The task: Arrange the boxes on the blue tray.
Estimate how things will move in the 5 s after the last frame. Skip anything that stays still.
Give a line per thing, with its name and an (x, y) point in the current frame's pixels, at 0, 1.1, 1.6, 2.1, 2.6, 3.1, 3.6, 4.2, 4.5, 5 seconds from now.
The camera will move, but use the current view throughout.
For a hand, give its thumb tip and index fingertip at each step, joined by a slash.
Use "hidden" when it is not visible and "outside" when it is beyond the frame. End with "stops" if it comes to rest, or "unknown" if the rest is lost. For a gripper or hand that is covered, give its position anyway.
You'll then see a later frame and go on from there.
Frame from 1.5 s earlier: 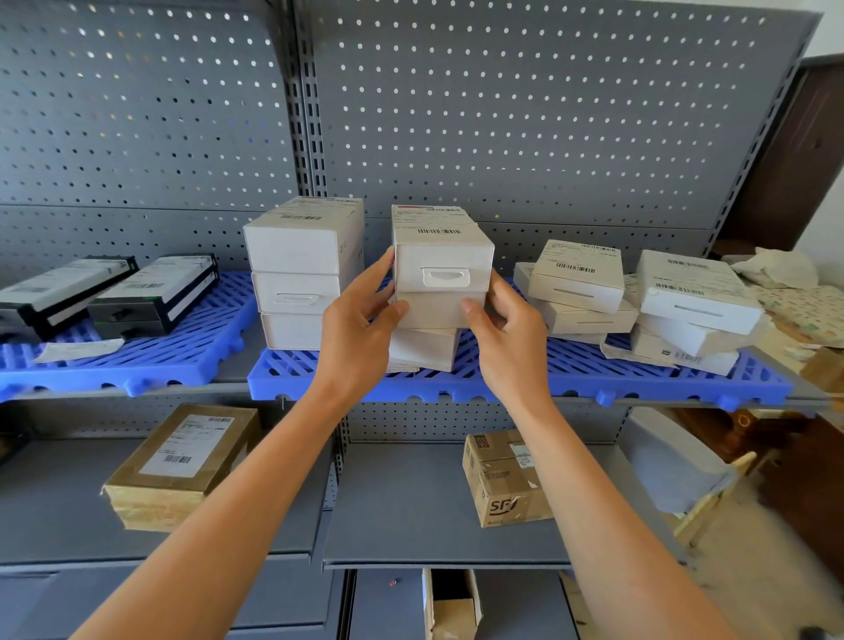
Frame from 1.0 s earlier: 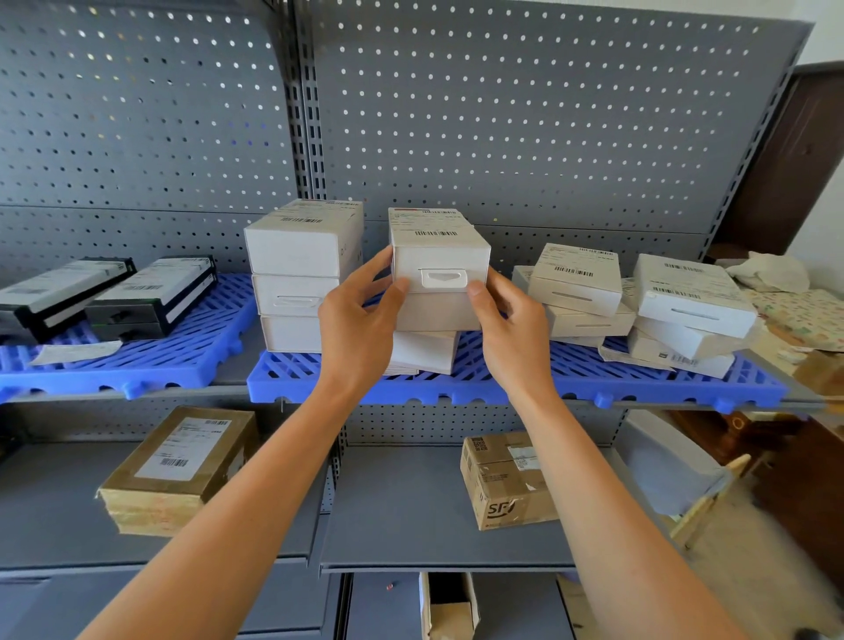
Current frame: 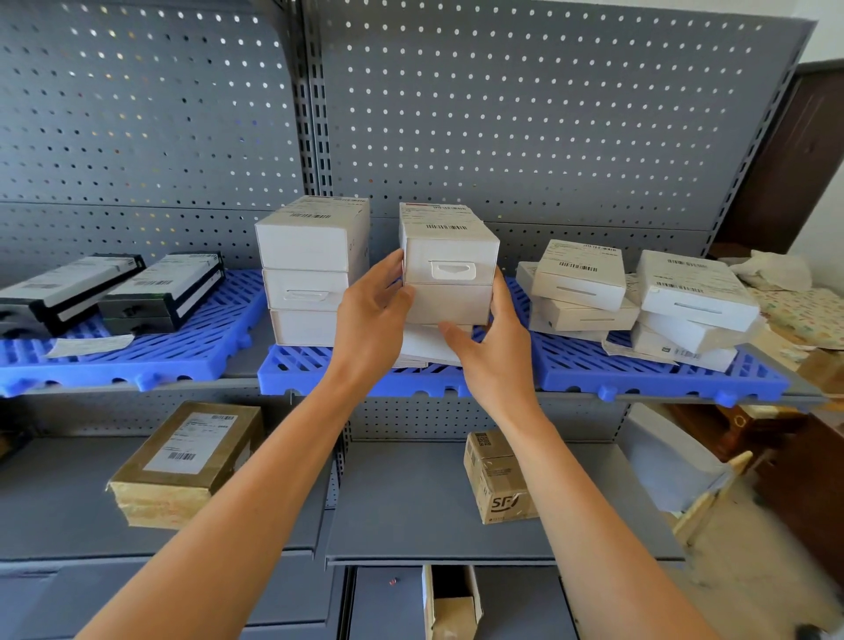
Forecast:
left hand: (404, 293)/(415, 249) (420, 315)/(421, 254) (419, 329)/(417, 263) (407, 324)/(425, 258) (415, 318)/(417, 254) (417, 324)/(413, 270) (463, 387)/(468, 343) (571, 364)/(556, 302) (571, 329)/(550, 270) (559, 319)/(549, 260)
right hand: (446, 325)/(479, 266) (469, 323)/(498, 265) (471, 326)/(494, 274) (464, 319)/(474, 269) (460, 320)/(484, 259) (473, 334)/(489, 285) (544, 415)/(570, 364) (647, 392)/(678, 342) (629, 351)/(647, 305) (606, 340)/(625, 293)

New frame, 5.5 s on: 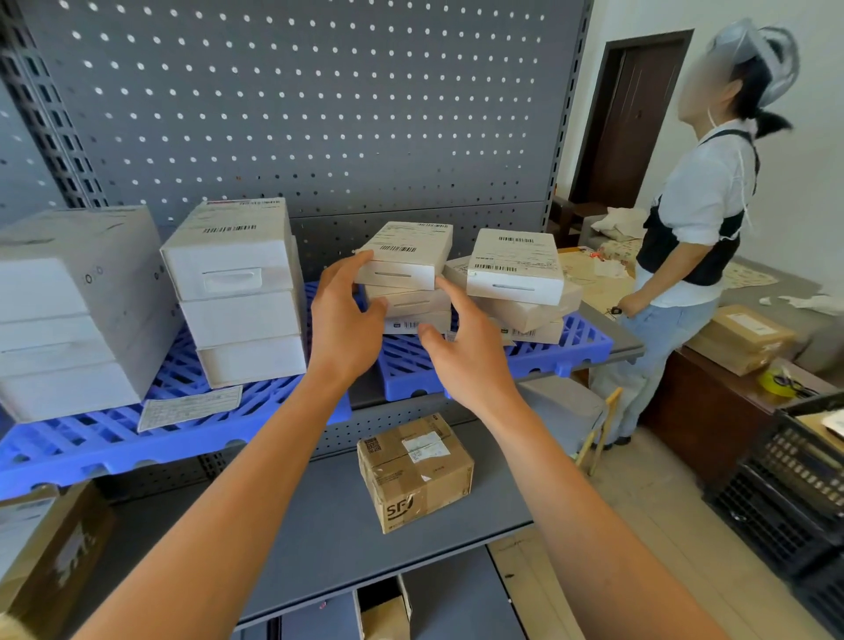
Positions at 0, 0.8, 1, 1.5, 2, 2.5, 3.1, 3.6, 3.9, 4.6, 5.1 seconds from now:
left hand: (377, 301)/(369, 251) (373, 310)/(364, 249) (372, 309)/(365, 246) (369, 308)/(358, 245) (380, 315)/(378, 256) (379, 301)/(368, 257) (367, 309)/(355, 268) (362, 308)/(358, 268) (356, 309)/(360, 261) (358, 324)/(349, 259) (372, 333)/(371, 260)
right hand: (422, 324)/(435, 274) (425, 322)/(436, 263) (431, 326)/(435, 263) (443, 340)/(433, 266) (439, 341)/(451, 274) (434, 329)/(466, 260) (426, 335)/(457, 265) (424, 336)/(441, 276) (426, 332)/(446, 273) (414, 339)/(430, 279) (431, 338)/(449, 277)

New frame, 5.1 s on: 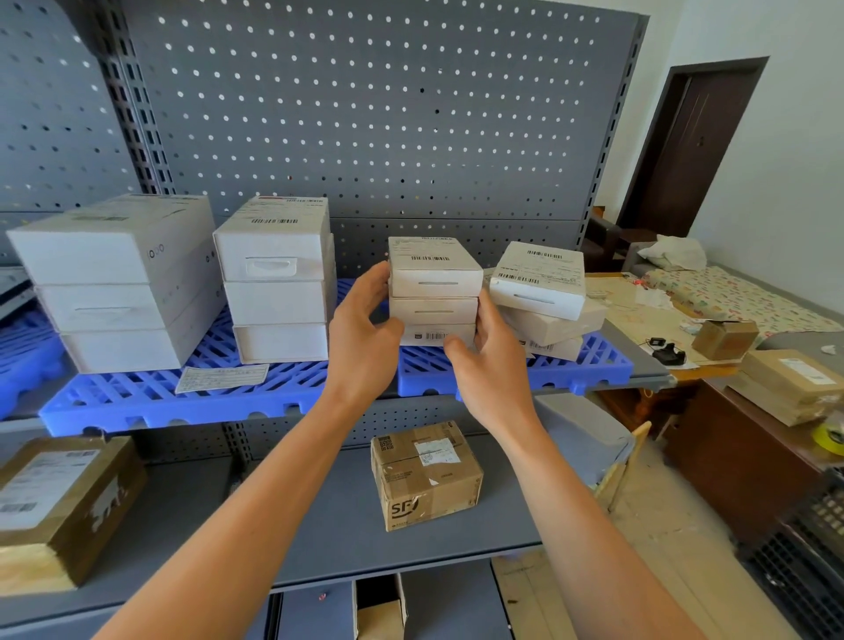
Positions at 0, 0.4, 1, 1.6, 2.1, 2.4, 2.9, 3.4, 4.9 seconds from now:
left hand: (392, 329)/(398, 260) (400, 330)/(398, 274) (394, 330)/(398, 273) (396, 336)/(396, 272) (398, 332)/(397, 279) (398, 330)/(390, 281) (455, 354)/(464, 315) (539, 342)/(523, 289) (539, 324)/(520, 280)
right hand: (448, 340)/(471, 284) (456, 346)/(476, 291) (456, 348)/(468, 301) (450, 348)/(478, 292) (449, 353)/(476, 297) (461, 352)/(478, 300) (535, 376)/(541, 330) (598, 328)/(615, 289) (607, 305)/(586, 284)

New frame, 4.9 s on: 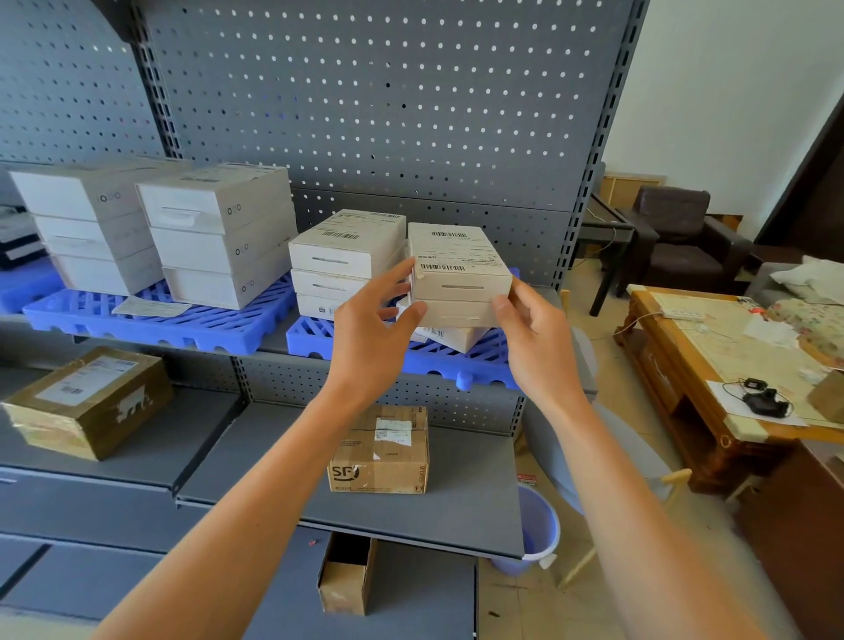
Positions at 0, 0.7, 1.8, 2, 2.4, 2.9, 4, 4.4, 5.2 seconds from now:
stack of small white boxes: (456, 281) (452, 281) (484, 283) (481, 282) (481, 281) (481, 281) (482, 280) (481, 281) (478, 274)
left hand: (416, 303)/(406, 256) (407, 310)/(420, 263) (437, 294)/(443, 260) (435, 296)/(449, 258) (432, 294)/(453, 257) (431, 294)/(451, 258) (437, 316)/(438, 256) (446, 313)/(451, 260) (437, 304)/(442, 253)
right hand: (501, 295)/(489, 271) (448, 332)/(481, 283) (505, 318)/(516, 282) (506, 318)/(518, 281) (506, 318)/(517, 283) (507, 325)/(513, 297) (489, 333)/(511, 277) (486, 332)/(504, 280) (482, 317)/(494, 267)

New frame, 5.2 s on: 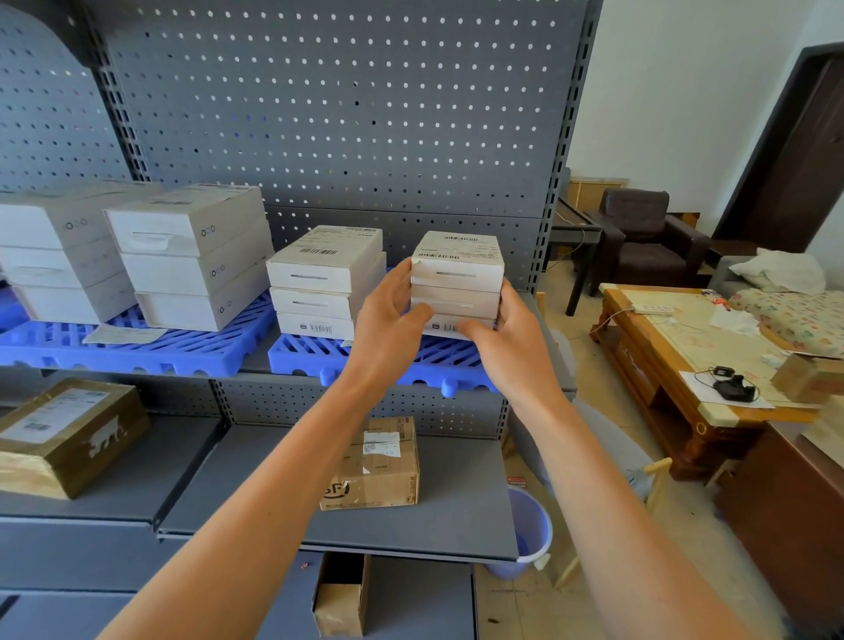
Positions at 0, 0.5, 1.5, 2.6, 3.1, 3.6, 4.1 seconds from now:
left hand: (419, 314)/(420, 264) (415, 293)/(428, 247) (412, 319)/(421, 273) (318, 313)/(329, 286) (277, 316)/(274, 267) (275, 315)/(274, 267) (253, 322)/(257, 279)
right hand: (462, 325)/(471, 275) (468, 307)/(468, 268) (459, 335)/(465, 281) (397, 343)/(410, 301) (332, 323)/(350, 275) (325, 324)/(338, 278) (319, 327)/(333, 285)

